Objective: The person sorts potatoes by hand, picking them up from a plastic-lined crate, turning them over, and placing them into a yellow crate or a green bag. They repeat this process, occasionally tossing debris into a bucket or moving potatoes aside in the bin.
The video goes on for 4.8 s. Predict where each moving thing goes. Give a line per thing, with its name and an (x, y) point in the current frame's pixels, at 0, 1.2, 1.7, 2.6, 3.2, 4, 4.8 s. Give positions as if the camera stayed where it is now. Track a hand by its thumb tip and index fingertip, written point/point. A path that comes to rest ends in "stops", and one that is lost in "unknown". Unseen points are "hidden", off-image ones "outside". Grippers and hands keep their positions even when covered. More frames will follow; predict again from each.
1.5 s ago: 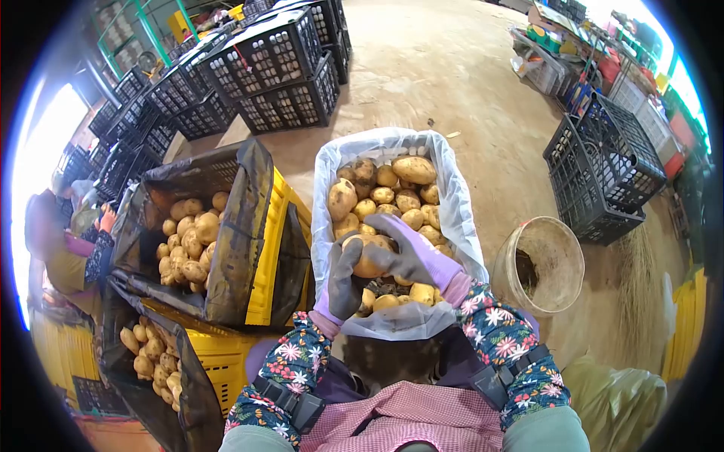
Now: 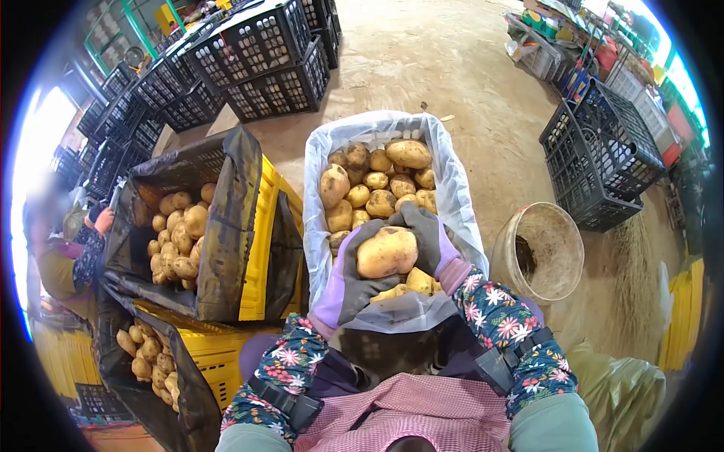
large oval potato: (387, 252) (361, 253) (351, 260) (211, 236) (195, 222) stops
smooth oval potato: hidden hidden hidden (407, 207) (384, 234) (370, 250) (352, 246)
left hand: (397, 279)/(372, 224) (360, 262)/(357, 221) (328, 245)/(349, 235) (198, 231)/(186, 212) (296, 234)/(298, 218) (366, 236)/(358, 224) (322, 236)/(356, 236)
right hand: (401, 207)/(389, 217) (353, 265)/(354, 226) (351, 252)/(347, 232) (390, 219)/(392, 211) (373, 247)/(363, 216) (380, 230)/(388, 233) (373, 205)/(374, 221)

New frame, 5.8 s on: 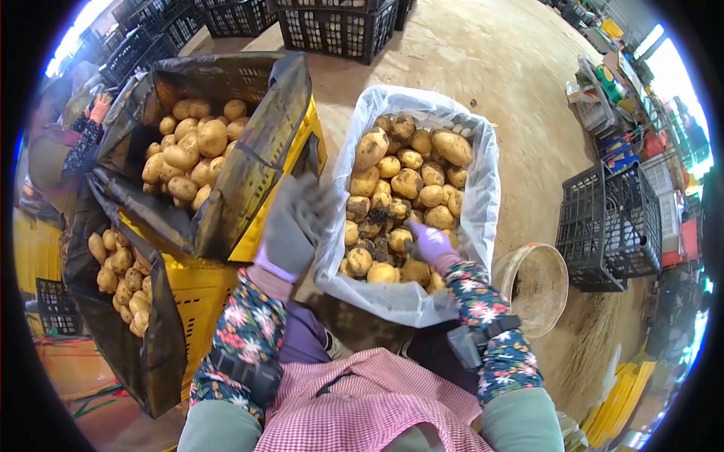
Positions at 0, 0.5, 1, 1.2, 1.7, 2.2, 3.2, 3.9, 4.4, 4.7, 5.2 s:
round mud-spotted potato: (400, 240) (396, 217) (412, 254) (418, 252) (415, 260) (417, 247) hidden hidden hidden hidden hidden
small yellow potato: hidden hidden hidden hidden hidden hidden (437, 189) (357, 197) hidden hidden hidden
pale mud-spotted potato: hidden hidden hidden hidden hidden hidden hidden hidden (384, 204) (406, 208) (418, 228)
muddy black plastic scrap: hidden hidden hidden hidden hidden hidden hidden hidden (379, 219) (402, 211) (410, 234)
left hand: (281, 178)/(311, 179) (354, 201)/(366, 202) (395, 247)/(407, 224) (414, 257)/(418, 230) (419, 283)/(427, 236) (432, 270)/(416, 224) (353, 202)/(347, 166) (360, 200)/(361, 178) (319, 161)/(331, 156) (386, 230)/(374, 182) (423, 264)/(417, 207)
right hand: (411, 234)/(408, 223) (403, 229)/(391, 201) (440, 241)/(424, 216) (437, 228)/(426, 226) (419, 225)/(418, 230) (435, 217)/(427, 218) (425, 199)/(431, 180) (385, 228)/(380, 241) (378, 205)/(388, 193) (425, 193)/(404, 189) (404, 230)/(416, 204)

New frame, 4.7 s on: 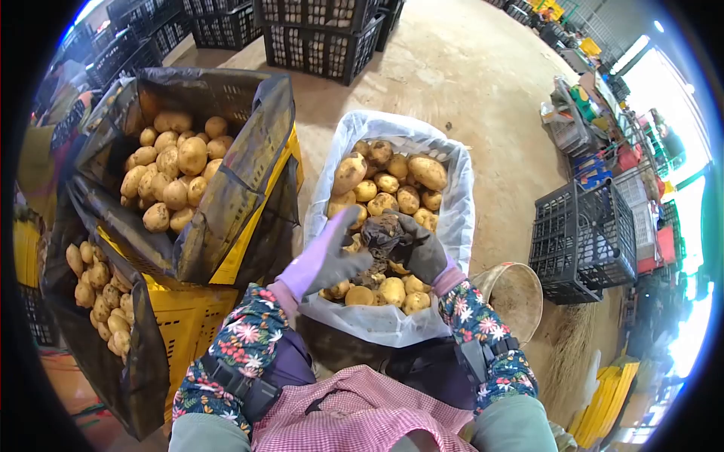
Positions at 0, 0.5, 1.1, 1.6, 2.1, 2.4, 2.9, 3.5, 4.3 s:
pale mud-spotted potato: (385, 234) (398, 254) (395, 255) (378, 262) (376, 253) (389, 248) (385, 248) (386, 246) (395, 251)
muddy black plastic scrap: (381, 237) (387, 257) (392, 229) (476, 261) (524, 280) stops
left hand: (368, 257)/(355, 210) (404, 289)/(397, 235) (399, 286)/(389, 229) (382, 256)/(381, 241) (369, 241)/(386, 233) (401, 273)/(384, 223) (393, 268)/(382, 226) (376, 240)/(394, 261) (368, 234)/(410, 255)
right hand: (404, 220)/(383, 216) (385, 257)/(395, 231) (411, 227)/(397, 226) (398, 222)/(389, 242) (515, 276)/(524, 271) (411, 247)/(403, 224) (407, 234)/(398, 224) (394, 243)/(399, 234) (427, 249)/(421, 239)

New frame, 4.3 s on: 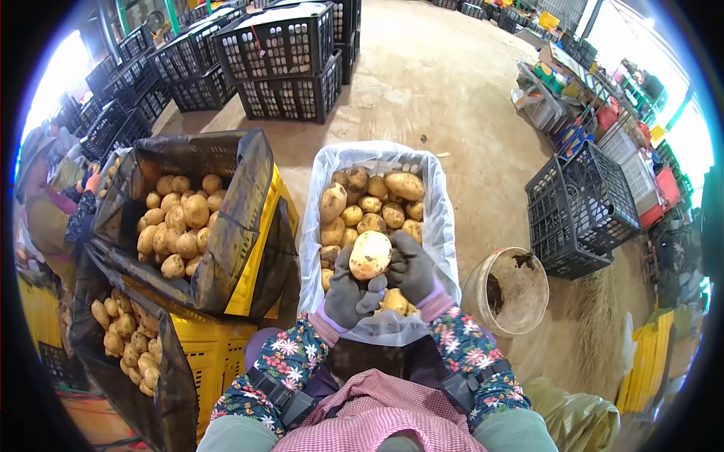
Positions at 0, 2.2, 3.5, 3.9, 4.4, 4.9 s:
round yellow potato: hidden (394, 258) (346, 250) (354, 253) (350, 261) (305, 231)
left hand: (343, 245)/(383, 256) (194, 238)/(202, 219) (333, 245)/(352, 245) (359, 270)/(354, 241) (338, 257)/(353, 249) (281, 221)/(302, 212)
right hand: (398, 248)/(391, 241) (388, 253)/(388, 248) (377, 240)/(376, 233) (345, 264)/(353, 236) (351, 255)/(350, 245) (351, 293)/(347, 283)

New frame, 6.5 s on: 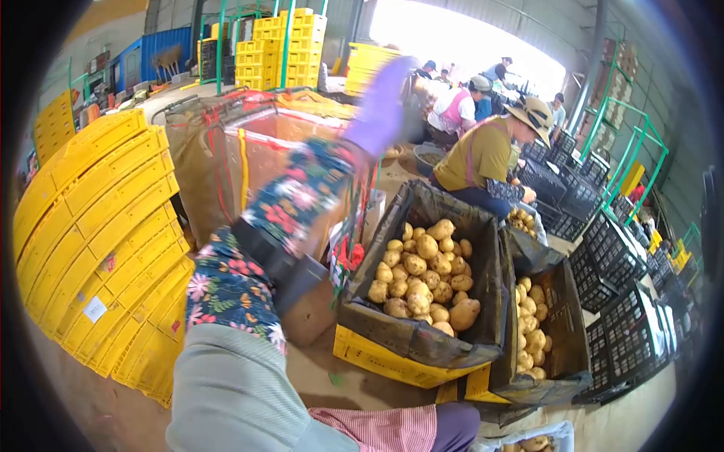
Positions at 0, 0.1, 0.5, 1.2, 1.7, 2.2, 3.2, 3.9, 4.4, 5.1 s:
left hand: (427, 91)/(418, 64) (543, 195)/(541, 160) outside outside outside outside outside outside outside outside

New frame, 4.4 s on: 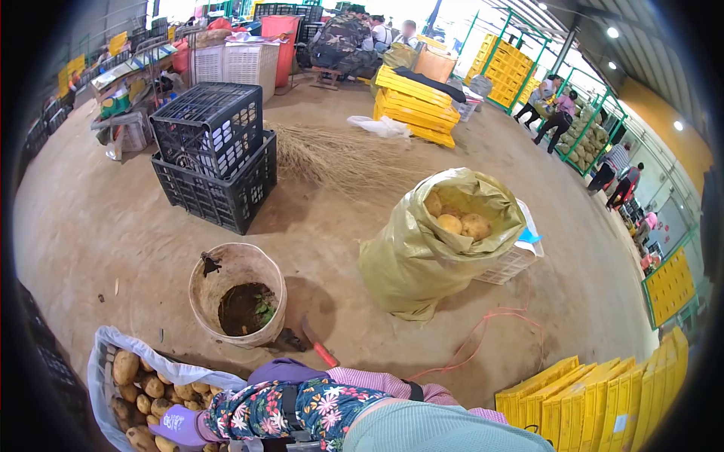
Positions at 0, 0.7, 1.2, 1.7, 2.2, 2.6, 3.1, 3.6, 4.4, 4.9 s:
left hand: (171, 447)/(155, 436) outside/(160, 450) outside outside outside outside unknown
right hand: (175, 441)/(157, 426) (173, 451)/(156, 441) outside/(165, 446) outside outside outside (144, 440)/(141, 431) (207, 443)/(195, 443) outside outside

